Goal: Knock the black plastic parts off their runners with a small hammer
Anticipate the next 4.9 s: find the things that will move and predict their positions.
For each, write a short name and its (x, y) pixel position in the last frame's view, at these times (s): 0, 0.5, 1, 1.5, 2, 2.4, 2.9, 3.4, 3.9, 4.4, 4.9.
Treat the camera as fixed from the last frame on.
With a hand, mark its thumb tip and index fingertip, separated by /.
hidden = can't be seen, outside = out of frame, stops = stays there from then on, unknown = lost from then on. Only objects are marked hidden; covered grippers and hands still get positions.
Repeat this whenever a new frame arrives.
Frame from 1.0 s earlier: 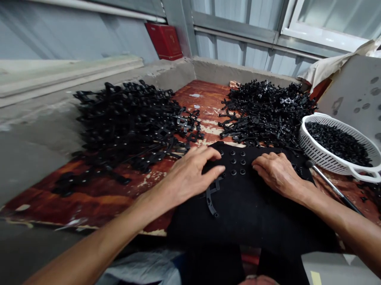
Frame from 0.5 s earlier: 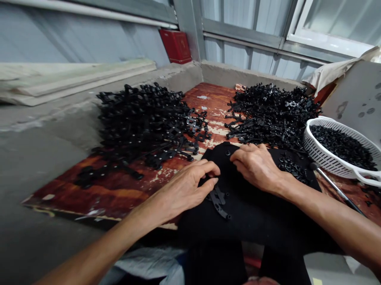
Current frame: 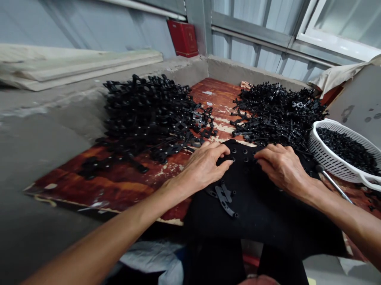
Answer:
small black plastic ring: hidden hidden hidden (244, 170) (230, 159) stops
left hand: (229, 160)/(228, 158) (228, 158)/(229, 156) (243, 168)/(243, 170) (245, 174)/(245, 175) (226, 168)/(228, 167) (225, 167)/(228, 163) (245, 176)/(247, 174) (241, 169)/(242, 170) (241, 170)/(243, 166) (266, 188)/(269, 187) (268, 195)/(270, 200)
right hand: (260, 161)/(254, 160) (268, 178)/(266, 179) (272, 176)/(265, 179) (251, 166)/(245, 169) (256, 172)/(254, 172) (261, 167)/(256, 162) (275, 186)/(269, 187) (266, 180)/(259, 180) (269, 178)/(259, 173) (289, 205)/(280, 194) (288, 207)/(280, 208)

